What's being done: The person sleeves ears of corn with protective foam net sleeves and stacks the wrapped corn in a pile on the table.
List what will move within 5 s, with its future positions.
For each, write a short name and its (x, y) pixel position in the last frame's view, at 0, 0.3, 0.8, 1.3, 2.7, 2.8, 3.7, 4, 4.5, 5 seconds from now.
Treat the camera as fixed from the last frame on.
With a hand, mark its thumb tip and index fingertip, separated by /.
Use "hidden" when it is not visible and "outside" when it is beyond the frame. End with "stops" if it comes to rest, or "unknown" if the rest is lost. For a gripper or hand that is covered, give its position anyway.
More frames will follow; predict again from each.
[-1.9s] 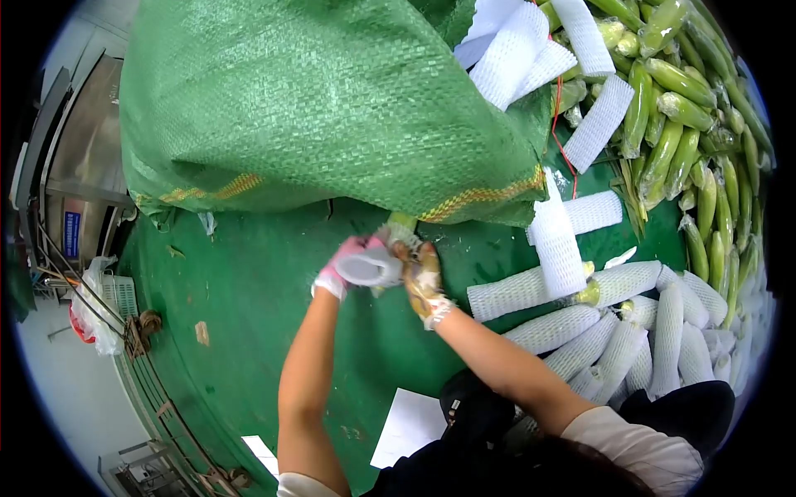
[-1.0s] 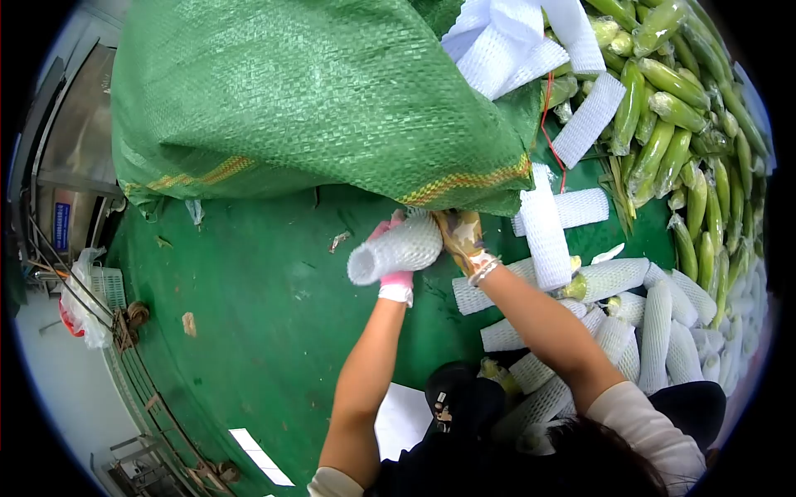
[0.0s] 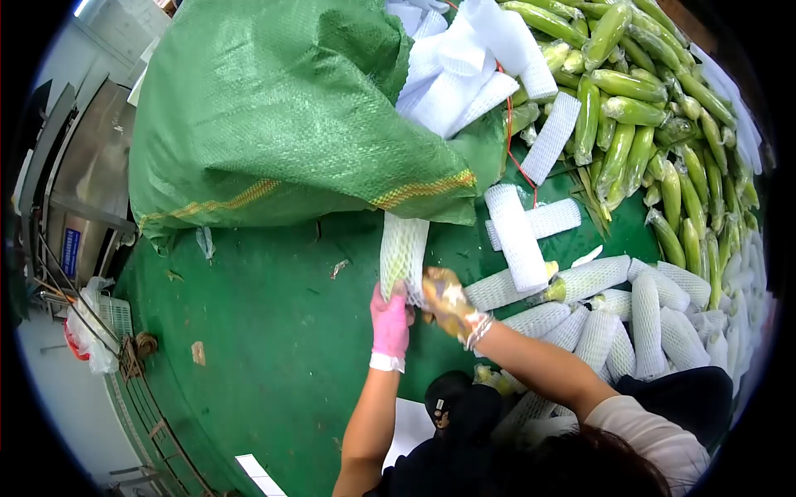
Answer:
white foam net sleeve: (403, 255) (403, 297) (436, 347) (453, 330) stops
plastic-wrapped ear of corn: (402, 257) (403, 292) (436, 344) (444, 328) stops
white foam net sleeve: (515, 237) (515, 237) (479, 304) (388, 200) (432, 281) (430, 262) (463, 366) stops
plastic-wrapped ear of corn: hidden hidden hidden hidden (448, 272) (428, 263) (468, 367) stops
white foam net sleeve: (546, 220) (546, 220) (546, 220) (546, 220) (546, 220) (546, 220) (546, 220) (533, 250) (447, 179) (446, 268)
green woven sack: (292, 118) (292, 118) (292, 118) (292, 137) (308, 138) (308, 138) (308, 138) (308, 138) (291, 143) (305, 117)
left hand: (400, 282)/(404, 280) (394, 340)/(395, 330) (421, 358)/(413, 340) (382, 196)/(383, 179) (438, 259)/(428, 250) (436, 255)/(422, 242) (479, 336)/(485, 334) (464, 294)/(469, 286) (421, 197)/(417, 179) (454, 231)/(454, 217)
right hand: (418, 277)/(412, 277) (433, 328)/(438, 312) (467, 248)/(460, 227) (438, 199)/(431, 188) (452, 238)/(457, 228) (456, 234)/(462, 227) (525, 270)/(518, 258) (529, 237)/(519, 218) (470, 193)/(469, 194) (473, 215)/(470, 209)

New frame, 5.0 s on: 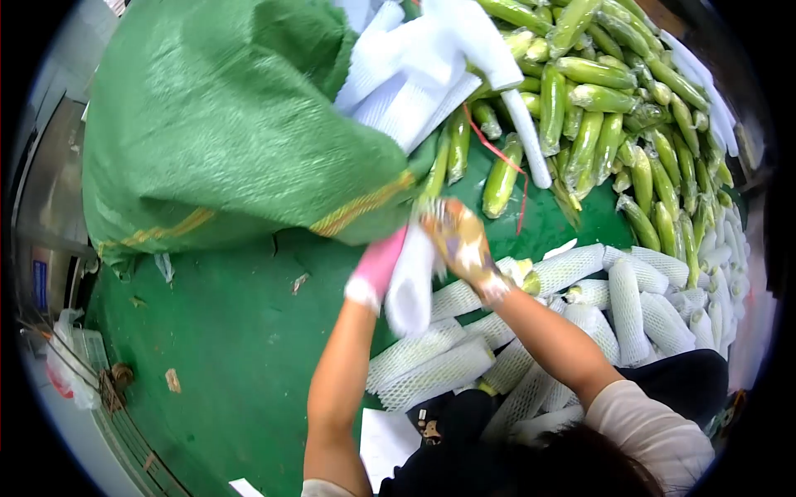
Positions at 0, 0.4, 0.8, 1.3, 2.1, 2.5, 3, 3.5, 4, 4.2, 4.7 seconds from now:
white foam net sleeve: (412, 276) (399, 256) (406, 259) (460, 317) (562, 316) stops
plastic-wrapped ear of corn: (434, 180) (441, 243) (409, 258) (467, 275) (571, 328) stops
white foam net sleeve: hidden hidden (506, 153) (506, 153) (550, 204) (494, 214) (503, 198) (539, 249) (553, 393) stops
plastic-wrapped ear of corn: (502, 176) (502, 176) (502, 176) (502, 176) (502, 176) (522, 160) (508, 192) (543, 240) (553, 393) stops
white foam net sleeve: (527, 139) (527, 139) (527, 139) (527, 139) (527, 139) (527, 139) (527, 139) (527, 139) (523, 156) (494, 178) (458, 248)
left hand: (417, 236)/(416, 220) (382, 260)/(385, 238) (371, 239)/(371, 235) (471, 322)/(461, 278) (502, 177)/(505, 177) (506, 196)/(504, 203) (497, 202)/(500, 202) (548, 236)/(530, 208) (538, 333)/(550, 322) (444, 186)/(442, 174) (447, 176)/(453, 178)
right hand: (436, 219)/(433, 213) (442, 214)/(446, 222) (406, 223)/(407, 231) (490, 258)/(485, 243) (522, 185)/(517, 184) (523, 198)/(520, 199) (511, 186)/(507, 195) (546, 277)/(540, 272) (528, 118)/(526, 97) (541, 146)/(534, 135) (463, 187)/(452, 181)

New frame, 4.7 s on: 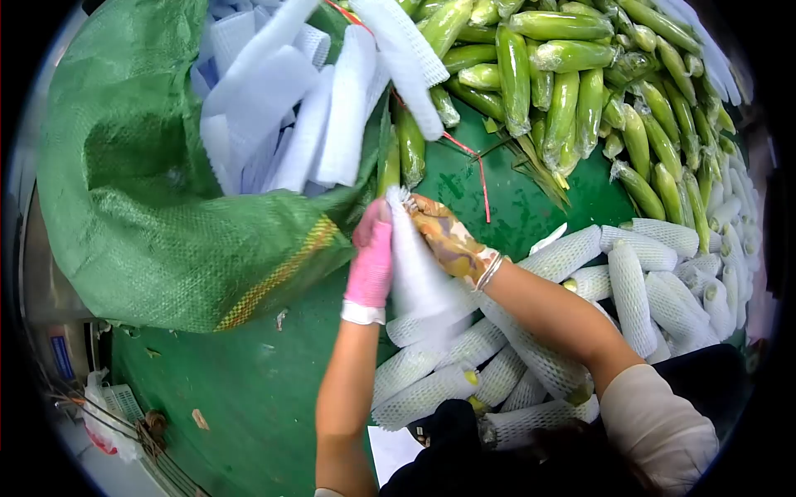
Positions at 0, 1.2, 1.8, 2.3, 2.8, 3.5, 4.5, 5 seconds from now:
white foam net sleeve: (420, 271) (405, 241) (416, 347) (456, 333) (469, 310) stops
plastic-wrapped ear of corn: (389, 164) (402, 234) (418, 327) (462, 326) (471, 305) stops
white foam net sleeve: hidden (459, 186) (483, 184) (482, 217) (448, 215) (428, 218) (467, 210) (583, 379)
plastic-wrapped ear of corn: (410, 143) (410, 143) (410, 143) hidden hidden (440, 137) (474, 184) (598, 370)
white foam net sleeve: hidden (536, 216) (536, 216) (536, 216) (536, 216) (536, 216) (536, 216) (585, 181)
left hand: (383, 204)/(395, 200) (392, 251)/(382, 236) (421, 381)/(411, 315) (447, 290)/(446, 278) (424, 176)/(422, 157) (442, 185)/(448, 173) (426, 195)/(431, 179) (555, 362)/(559, 336)
right hand: (410, 206)/(397, 201) (422, 221)/(422, 222) (436, 244)/(434, 227) (478, 187)/(471, 163) (447, 165)/(443, 162) (459, 167)/(461, 171) (466, 235)/(453, 222) (539, 174)/(529, 142)

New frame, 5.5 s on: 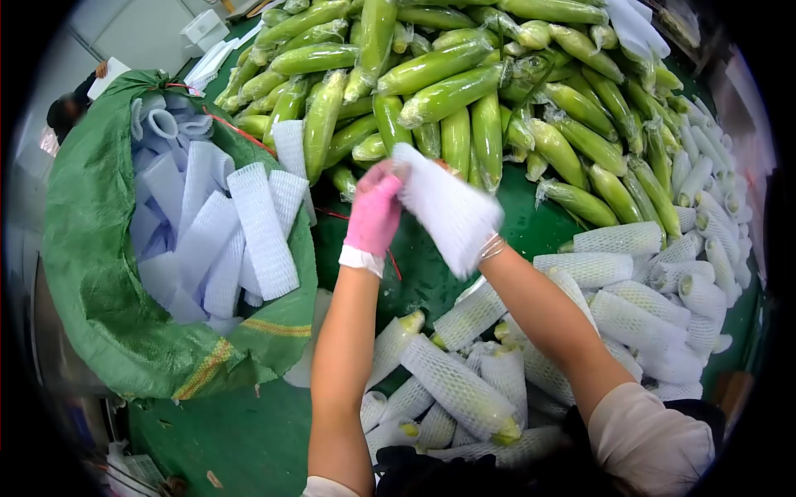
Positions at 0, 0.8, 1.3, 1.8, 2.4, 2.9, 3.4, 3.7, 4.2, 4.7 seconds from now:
white foam net sleeve: (445, 209) (406, 315) (408, 222) (453, 328) (567, 422) stops
plastic-wrapped ear of corn: (392, 122) (425, 135) (405, 212) (450, 326) (567, 422) stops
white foam net sleeve: (262, 230) (262, 230) (262, 230) (262, 230) (385, 235) (504, 284) (442, 285) (461, 338) (437, 249) (608, 362)
plastic-wrapped ear of corn: hidden (473, 211) (473, 211) (473, 211) (473, 211) (473, 211) (476, 203) (470, 247) (432, 247) (612, 382)
left hand: (403, 170)/(407, 162) (434, 291)/(447, 278) (385, 217)/(390, 214) (417, 318)/(415, 310) (373, 272)/(360, 249) (478, 236)/(477, 228) (457, 262)/(458, 256) (467, 299)/(452, 279) (421, 248)/(423, 246) (417, 292)/(425, 267)
right hand: (415, 174)/(405, 173) (422, 255)/(432, 260) (420, 190)/(423, 201) (450, 286)/(433, 280) (513, 342)/(512, 282) (491, 232)/(484, 228) (475, 252)/(476, 250) (475, 279)/(472, 279) (441, 227)/(447, 232) (569, 314)/(569, 308)

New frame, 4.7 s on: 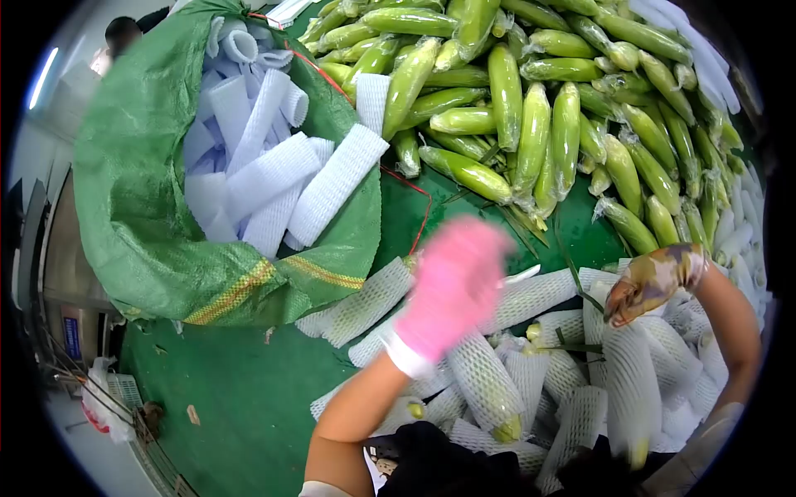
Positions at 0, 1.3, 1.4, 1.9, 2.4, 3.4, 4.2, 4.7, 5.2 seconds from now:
white foam net sleeve: (337, 184) (455, 207) (456, 213) (476, 250) (478, 237) (571, 328) (549, 334) stops
plastic-wrapped ear of corn: (465, 174) (465, 174) (461, 159) (506, 214) (489, 228) (578, 329) (549, 334) stops
white foam net sleeve: hidden hidden hidden hidden hidden hidden (582, 221) (608, 74) (580, 143)
left hand: (485, 267)/(501, 242) (463, 168)/(460, 172) (487, 180)/(477, 184) (493, 256)/(491, 235) (479, 210)/(485, 203) (580, 308)/(559, 258) (590, 152)/(590, 165) (567, 90)/(566, 89) (572, 137)/(565, 120)
right hand: (613, 326)/(612, 322) (492, 159)/(500, 162) (487, 178)/(503, 179) (494, 196)/(504, 206) (506, 268)/(503, 259) (610, 275)/(607, 255) (606, 169)/(606, 152) (633, 132)/(623, 132) (608, 147)/(601, 146)

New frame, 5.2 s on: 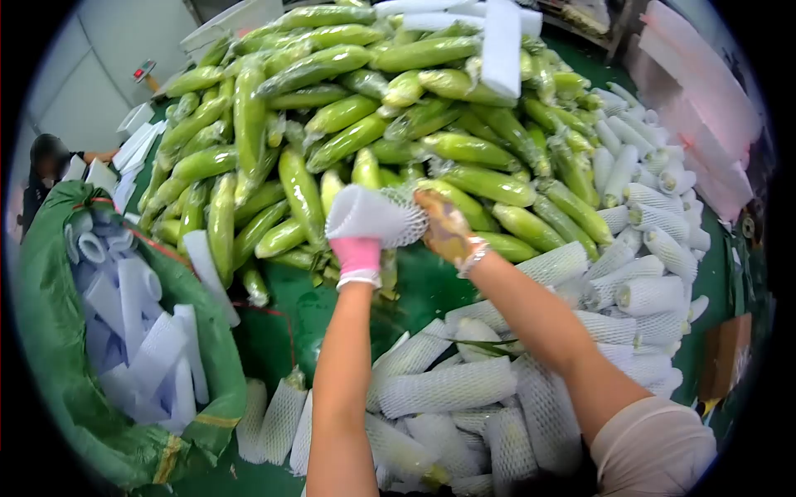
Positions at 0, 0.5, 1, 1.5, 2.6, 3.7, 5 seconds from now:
white foam net sleeve: (376, 217) (365, 267) (424, 237) (356, 332) (319, 302) (417, 424) (417, 424)
plastic-wrapped ear of corn: (367, 174) (367, 174) (372, 196) (366, 375) (317, 307) (417, 424) (417, 424)
white foam net sleeve: (501, 47) (501, 47) (501, 47) (501, 47) (501, 47) (336, 316) (346, 319)
plastic-wrapped ear of corn: (332, 189) (332, 189) (332, 189) (332, 189) (332, 189) (332, 189) (357, 305)
left hand: (373, 210)/(362, 195) (379, 262)/(386, 251) (392, 232)/(374, 238) (351, 365)/(363, 345) (278, 292)/(277, 291) (304, 287)/(310, 262) (337, 321)/(339, 308)
right hand: (411, 199)/(406, 201) (399, 270)/(390, 267) (395, 253)/(394, 248) (353, 333)/(361, 335) (319, 289)/(317, 290) (310, 276)/(310, 262) (361, 289)/(351, 287)

